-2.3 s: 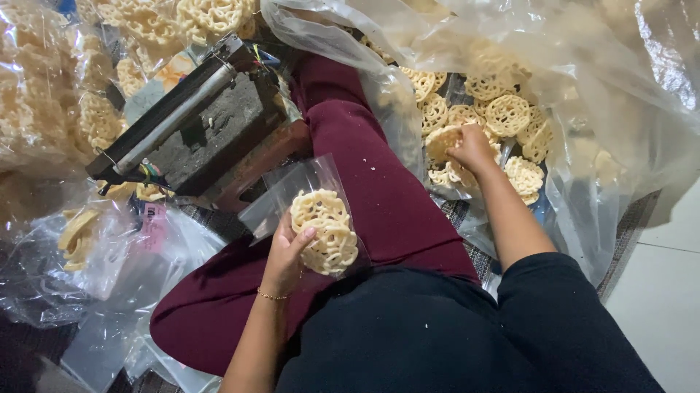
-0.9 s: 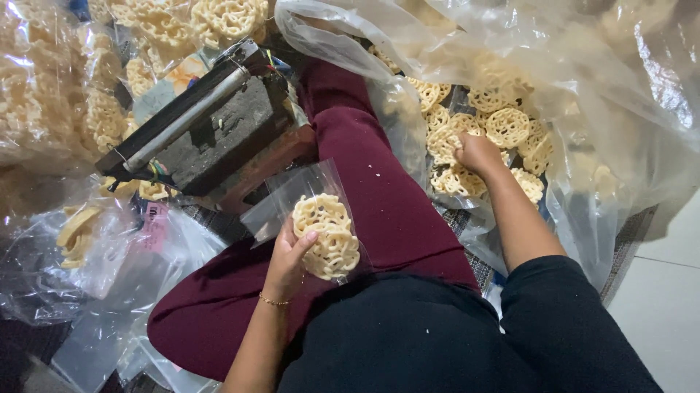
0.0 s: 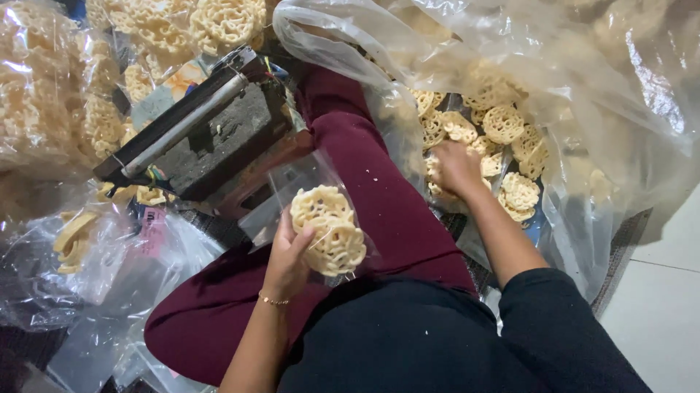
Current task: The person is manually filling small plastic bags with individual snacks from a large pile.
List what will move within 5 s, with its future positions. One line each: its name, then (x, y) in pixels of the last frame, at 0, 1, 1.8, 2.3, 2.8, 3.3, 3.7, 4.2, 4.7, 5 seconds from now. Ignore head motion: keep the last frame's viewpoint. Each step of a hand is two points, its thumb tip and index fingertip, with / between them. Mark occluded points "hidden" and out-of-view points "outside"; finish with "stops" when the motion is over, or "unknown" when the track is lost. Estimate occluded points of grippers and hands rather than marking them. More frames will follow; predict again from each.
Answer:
small clear bag of crackers: (325, 224) (361, 226) (348, 240) (332, 229) (311, 237) (301, 231) (276, 214) (239, 172) (248, 167) (240, 177)
round lattice cracker: (440, 169) (353, 182) (339, 214) (330, 221) (310, 230) (300, 228) (275, 212) (232, 162) (241, 159) (235, 169)
left hand: (314, 227)/(303, 197) (369, 245)/(356, 194) (350, 226)/(344, 193) (327, 221)/(317, 188) (255, 211)/(272, 201) (244, 229)/(249, 217) (235, 219)/(234, 214) (175, 153)/(182, 154) (193, 154)/(197, 155) (178, 159)/(184, 160)
right hand: (435, 175)/(433, 149) (362, 186)/(364, 171) (367, 219)/(359, 210) (355, 179)/(353, 164) (341, 175)/(338, 183) (355, 195)/(343, 185) (320, 188)/(307, 191) (230, 106)/(233, 107) (230, 104)/(235, 106) (235, 110)/(238, 112)

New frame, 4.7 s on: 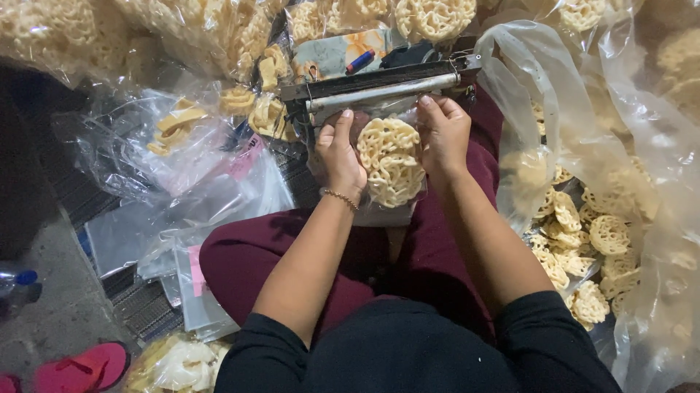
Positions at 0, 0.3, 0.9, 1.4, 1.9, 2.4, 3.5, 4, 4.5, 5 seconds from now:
small clear bag of crackers: (389, 156) (390, 163) (404, 237) (410, 284) (426, 354) hidden hidden hidden hidden hidden
small clear plastic bag: hidden hidden hidden hidden hidden (372, 203) (375, 208) (348, 229) (423, 252) (428, 244)
pair of round lattice crackers: hidden hidden hidden hidden hidden (595, 211) (584, 207) (655, 209) (544, 245) (492, 316)
left hand: (346, 117)/(347, 120) (349, 120)/(352, 122) (366, 216)/(369, 216) (431, 300)/(426, 268) outside/(414, 380) (368, 240)/(357, 230) (327, 215)/(344, 204) (357, 227)/(329, 182) (402, 233)/(411, 222) (407, 236)/(431, 224)
right hand: (418, 96)/(420, 99) (425, 105)/(425, 107) (486, 189)/(471, 196) (400, 302)/(409, 268) (420, 360)/(416, 306) (497, 168)/(498, 155) (556, 204)/(566, 219) (627, 206)/(635, 192) (525, 239)/(528, 198) (483, 281)/(465, 270)

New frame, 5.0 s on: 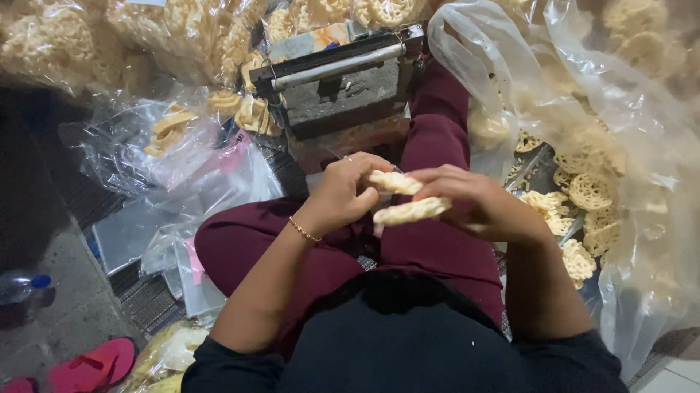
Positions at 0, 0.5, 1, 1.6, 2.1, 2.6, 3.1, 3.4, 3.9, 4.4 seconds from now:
small clear plastic bag: (388, 191) (413, 203) (450, 201) (445, 201) (433, 207) (427, 187) (433, 196) (424, 195) (459, 217) (423, 203)
pair of round lattice crackers: (405, 198) (431, 218) (482, 183) (473, 178) (486, 202) (465, 193) (473, 199) (457, 195) (485, 213) (446, 202)
round lattice cracker: hidden hidden hidden hidden hidden hidden hidden hidden (514, 185) (485, 169)
left hand: (371, 188)/(390, 173) (389, 201)/(412, 192) (419, 202)/(440, 156) (423, 201)/(431, 201) (424, 191)/(427, 151) (413, 200)/(419, 180) (417, 202)/(422, 180) (410, 200)/(415, 182) (445, 222)/(460, 201) (411, 212)/(418, 195)
right hand: (435, 213)/(415, 202) (462, 237)/(433, 223) (474, 200)/(486, 145) (480, 179)/(495, 159) (456, 191)/(458, 186) (554, 234)/(551, 219) (571, 226)/(571, 218) (540, 219)/(542, 201) (520, 172)/(513, 163) (485, 176)/(497, 173)

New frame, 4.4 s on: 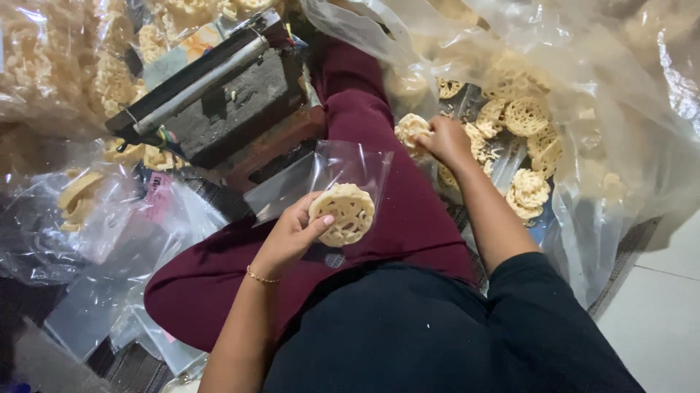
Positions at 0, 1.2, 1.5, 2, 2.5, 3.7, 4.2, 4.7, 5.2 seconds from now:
small clear plastic bag: (345, 203) (361, 256) (352, 243) (358, 254) (347, 253) (317, 202) (306, 205) (329, 199) (337, 221)
pair of round lattice crackers: (342, 214) (356, 271) (348, 262) (351, 273) (345, 273) (310, 222) (306, 226) (320, 233) (336, 239)
round lattice cracker: hidden hidden hidden hidden (430, 149) (423, 149) (421, 149) (406, 119) (340, 181)
left hand: (333, 218)/(338, 195) (367, 250)/(366, 216) (354, 227)/(354, 203) (362, 235)/(368, 220) (340, 265)/(348, 207) (321, 217)/(300, 170) (316, 222)/(292, 177) (334, 225)/(313, 167) (343, 235)/(326, 181)
right hand: (415, 140)/(427, 131) (368, 239)/(357, 241) (360, 214)/(359, 213) (387, 206)/(383, 213) (465, 137)/(469, 126) (423, 147)/(418, 133) (411, 151)/(405, 135) (424, 115)/(450, 105) (359, 201)/(352, 168)

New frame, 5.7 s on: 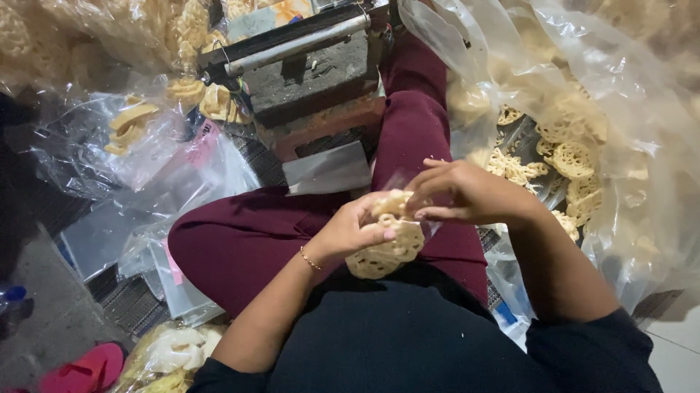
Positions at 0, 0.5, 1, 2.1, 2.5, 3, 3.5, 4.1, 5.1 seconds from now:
small clear plastic bag: (386, 235) (377, 214) (374, 201) (337, 135) (322, 114) (321, 111) (323, 172) (325, 204) hidden
pair of round lattice crackers: (383, 251) (374, 230) (373, 218) (336, 149) (327, 131) (326, 128) hidden hidden hidden
round lattice cracker: (392, 205) (378, 194) (376, 184) (341, 133) (319, 98) (319, 96) hidden hidden hidden
left hand: (396, 236)/(397, 193) (388, 206)/(392, 173) (351, 180)/(359, 146) (297, 132)/(298, 133) (273, 75)/(277, 80) (270, 76)/(274, 82) (306, 142)/(307, 142) (321, 194)/(315, 170) (311, 192)/(297, 176)
right hand: (417, 220)/(405, 213) (407, 189)/(397, 193) (412, 154)/(406, 158) (370, 112)/(364, 112) (337, 49)/(339, 54) (338, 46)/(342, 51) (326, 138)/(324, 136) (331, 242)/(329, 198) (555, 217)/(577, 217)

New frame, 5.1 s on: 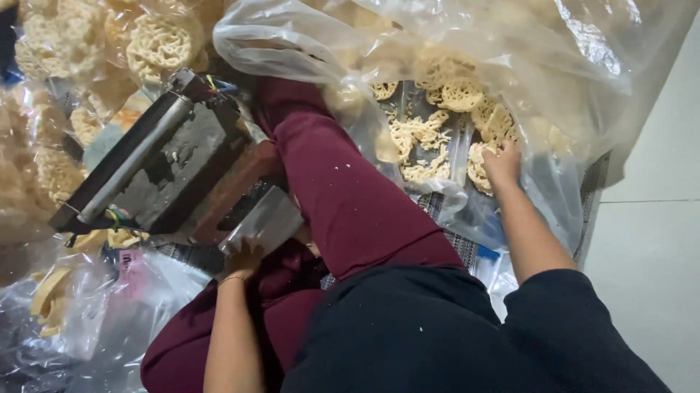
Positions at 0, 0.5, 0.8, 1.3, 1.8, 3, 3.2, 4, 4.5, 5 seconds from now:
small clear plastic bag: (262, 222) (264, 221) (263, 221) (257, 226) (246, 249) (263, 252) (251, 258) (252, 263) (230, 247) (218, 253)
pair of round lattice crackers: (485, 166) (484, 157) (488, 153) (468, 121) (440, 131) (244, 256) (239, 273) (276, 296) (257, 280) (252, 286)
left hand: (263, 244)/(244, 236) (247, 245)/(235, 236) (240, 247)/(237, 236) (241, 245)/(234, 248) (208, 260)/(193, 248) (248, 248)/(253, 241) (253, 254)/(243, 238) (258, 274)/(262, 242) (243, 266)/(247, 245) (238, 273)/(244, 248)
right hand: (482, 149)/(500, 139) (483, 145)/(502, 138) (491, 147)/(514, 131) (480, 119)/(498, 106) (443, 140)/(445, 131) (277, 249)/(282, 226) (277, 266)/(269, 250) (323, 274)/(301, 279) (316, 271)/(295, 274) (319, 285)/(299, 281)

